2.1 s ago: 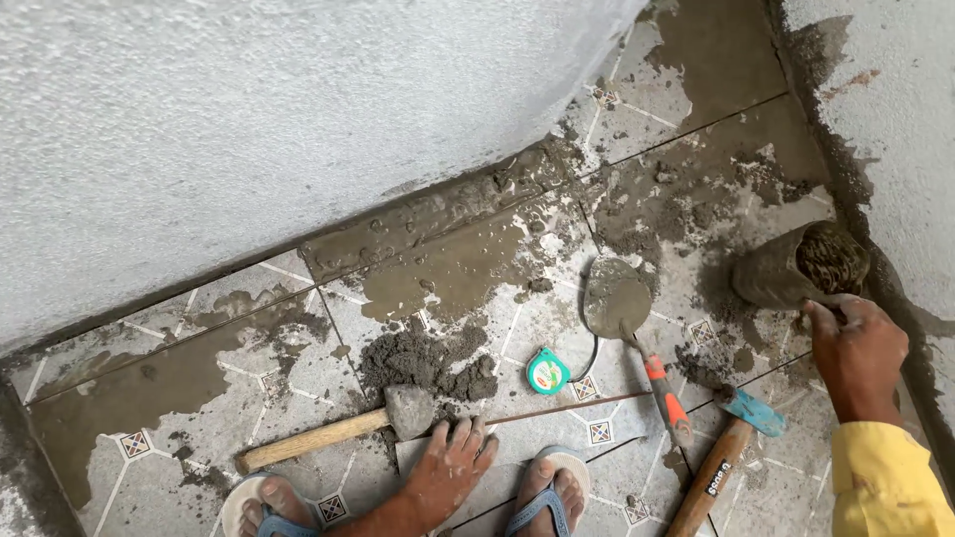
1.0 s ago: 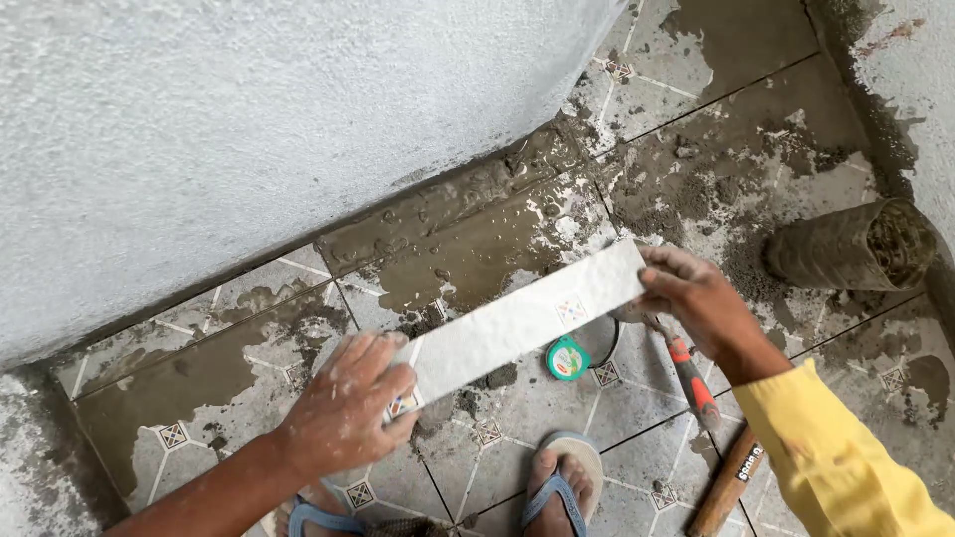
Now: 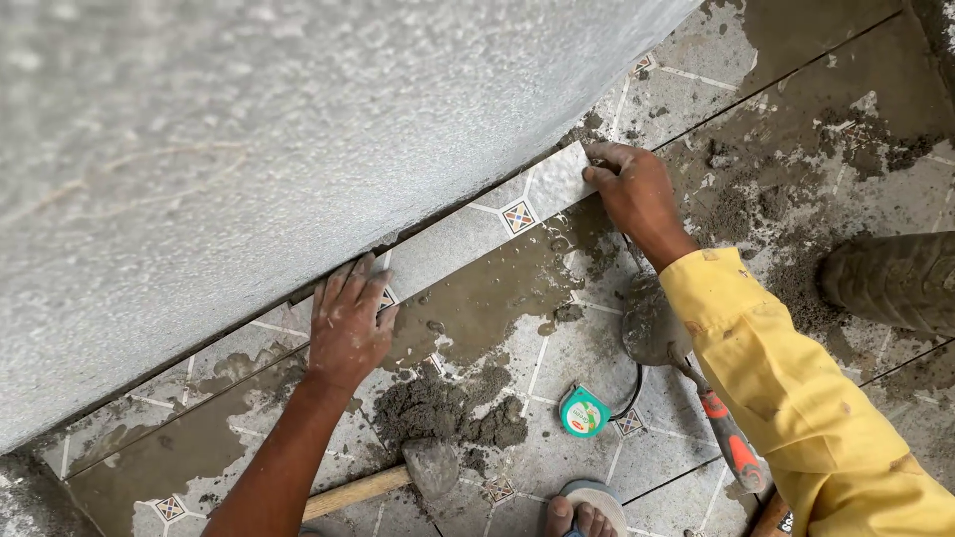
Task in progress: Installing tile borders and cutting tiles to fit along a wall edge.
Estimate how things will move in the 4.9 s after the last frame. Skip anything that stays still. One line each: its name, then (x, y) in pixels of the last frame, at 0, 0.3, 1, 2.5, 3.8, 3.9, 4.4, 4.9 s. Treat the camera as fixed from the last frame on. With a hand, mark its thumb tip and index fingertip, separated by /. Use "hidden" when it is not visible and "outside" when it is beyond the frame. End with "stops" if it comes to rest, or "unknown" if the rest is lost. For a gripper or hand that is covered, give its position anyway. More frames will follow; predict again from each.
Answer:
narrow patterned tile strip: (455, 242) (453, 238) (453, 239) (450, 370) (434, 264) (435, 263) (434, 264) (447, 257)
left hand: (395, 309)/(384, 268) (395, 306)/(384, 277) (396, 303)/(388, 269) (462, 416)/(455, 396) (308, 327)/(277, 323) (312, 325)/(274, 323) (302, 327)/(284, 313) (302, 325)/(294, 317)
right hand: (590, 172)/(590, 150) (591, 169)/(587, 151) (591, 173)/(587, 154) (542, 358)/(510, 305) (570, 176)/(573, 148) (570, 175)/(573, 148) (568, 170)/(571, 150) (585, 160)/(585, 147)

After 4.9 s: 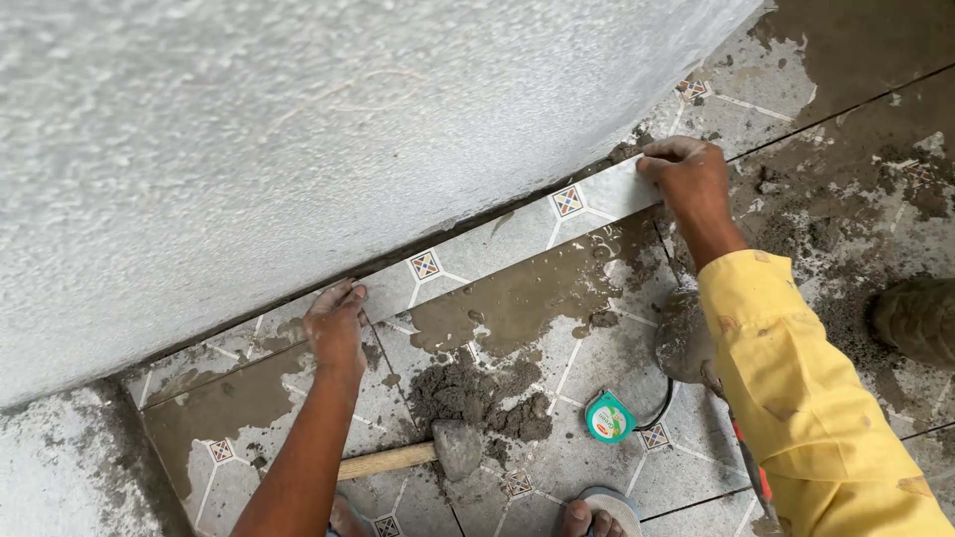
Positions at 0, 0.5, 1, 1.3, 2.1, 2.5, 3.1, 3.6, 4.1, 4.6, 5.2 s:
narrow patterned tile strip: (500, 242) (527, 396) (514, 477) (498, 489) (517, 511) stops
green tape measure: (609, 419) (609, 419) (609, 419) (609, 419) (555, 445) (595, 438) (667, 388) (662, 367) stops
left hand: (360, 294)/(353, 286) (360, 387)/(368, 385) (381, 427)/(384, 423) (360, 467)/(370, 460) (523, 444)/(526, 420) (522, 372)/(519, 364) (398, 364)/(396, 342) (322, 438)/(323, 415) stops
right hand: (640, 164)/(641, 153) (722, 375)/(704, 370) (676, 529)/(688, 506) (645, 511)/(668, 483) (564, 473)/(549, 434) (587, 457)/(579, 427) (658, 389)/(666, 387) (653, 370)/(664, 367) (652, 367)/(664, 365) (655, 364)/(664, 364) (656, 375)/(667, 372)

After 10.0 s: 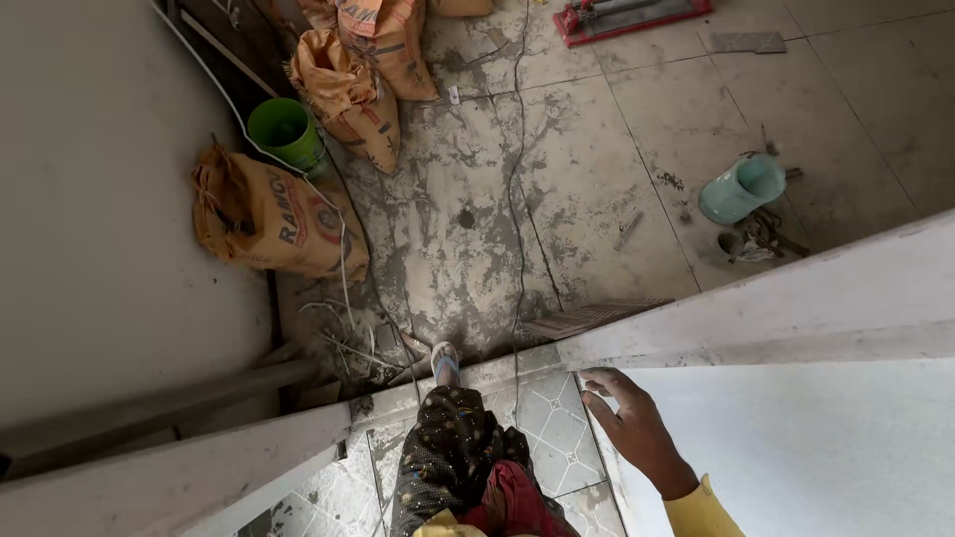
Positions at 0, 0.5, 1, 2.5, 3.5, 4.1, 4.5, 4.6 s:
right hand: (584, 399)/(585, 375) (565, 206)/(574, 202) (653, 189)/(655, 196) outside outside outside outside (598, 2)/(585, 2)

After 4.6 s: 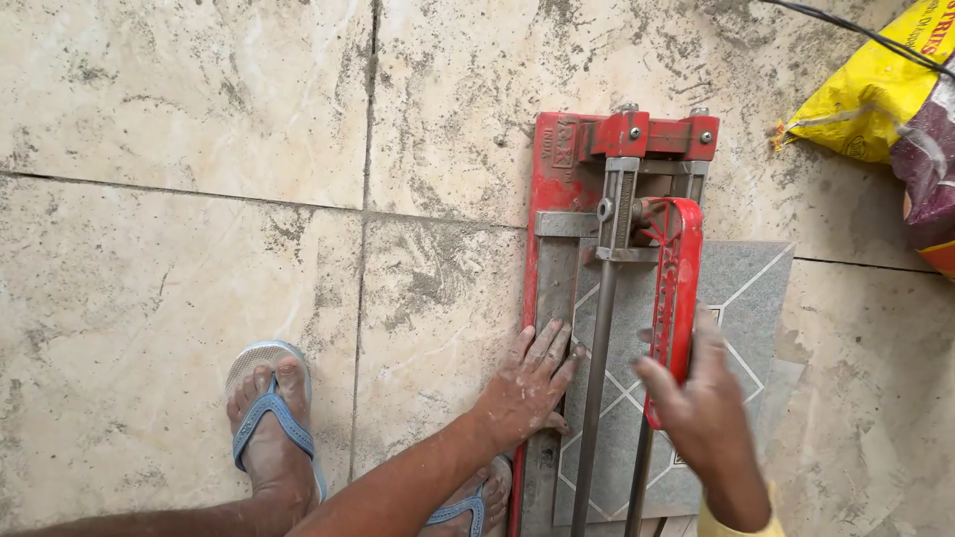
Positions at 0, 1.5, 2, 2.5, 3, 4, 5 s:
large grey patterned tile: (671, 380) (661, 367) (700, 398) (697, 398) (696, 393) (679, 397) (684, 391)
left hand: (568, 438)/(581, 347) (533, 373)/(524, 378) (568, 421)/(580, 372) (565, 410)/(580, 369) (565, 419)/(580, 365) (580, 399)/(587, 356) (581, 382)/(587, 358)
right hand: (667, 351)/(700, 299) (709, 151)/(762, 170) (778, 389)/(766, 406) (778, 377)/(765, 400) (769, 366)/(765, 384) (765, 376)/(770, 380) (765, 368)/(764, 375)

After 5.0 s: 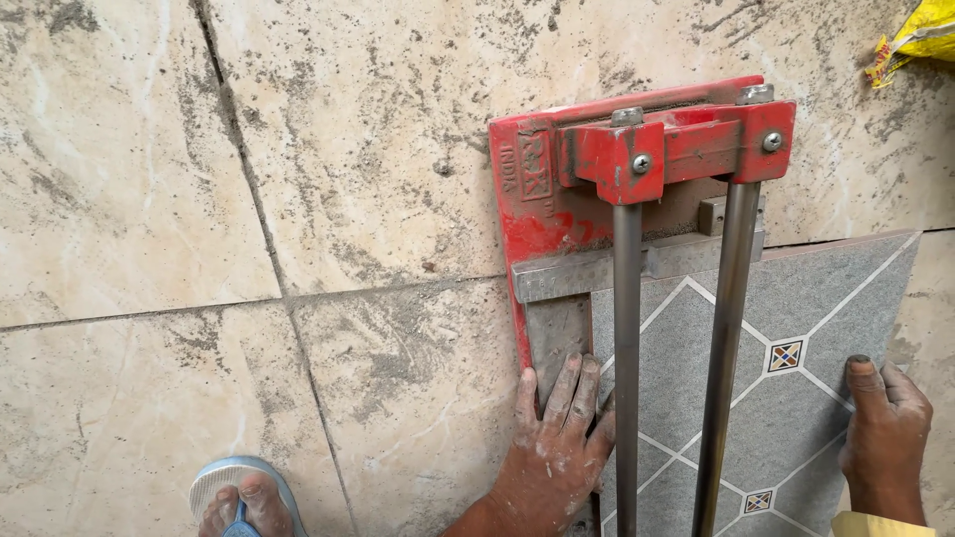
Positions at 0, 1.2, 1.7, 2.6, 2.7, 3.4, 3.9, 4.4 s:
large grey patterned tile: (746, 403) (732, 396) (681, 418) (690, 406) stops
red tile cutter handle: hidden hidden outside outside outside (627, 440) (647, 337) (609, 356)
left hand: (610, 448)/(615, 410) (607, 477)/(621, 392) (566, 483)/(584, 382) (526, 348)/(534, 316) (527, 307)/(529, 241) (502, 292)/(532, 253) (482, 284)/(504, 247) (477, 277)/(488, 233)
right hand: (858, 364)/(854, 364) (878, 370)/(889, 375) outside outside outside (619, 494)/(660, 494) (615, 443)/(698, 375) (610, 454)/(690, 383)

